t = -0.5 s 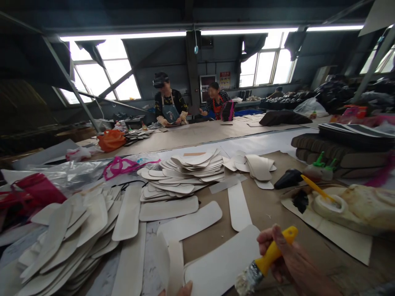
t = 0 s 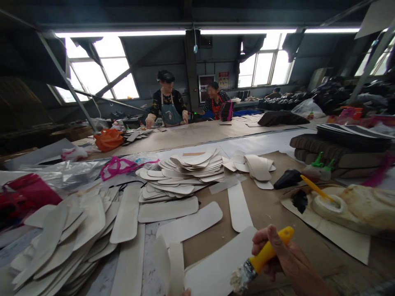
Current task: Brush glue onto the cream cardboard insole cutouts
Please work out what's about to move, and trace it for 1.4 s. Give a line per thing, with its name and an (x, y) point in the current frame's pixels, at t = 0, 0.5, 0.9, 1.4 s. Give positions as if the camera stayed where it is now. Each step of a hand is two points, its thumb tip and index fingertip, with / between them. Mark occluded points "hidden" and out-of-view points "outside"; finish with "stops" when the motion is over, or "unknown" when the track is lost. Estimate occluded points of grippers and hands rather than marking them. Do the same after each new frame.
yellow-handled glue brush: (262, 259) (251, 253) (226, 268) (242, 254)
right hand: (268, 226)/(255, 244) (248, 246)/(245, 247) (222, 262)/(222, 262) (236, 250)/(239, 249)

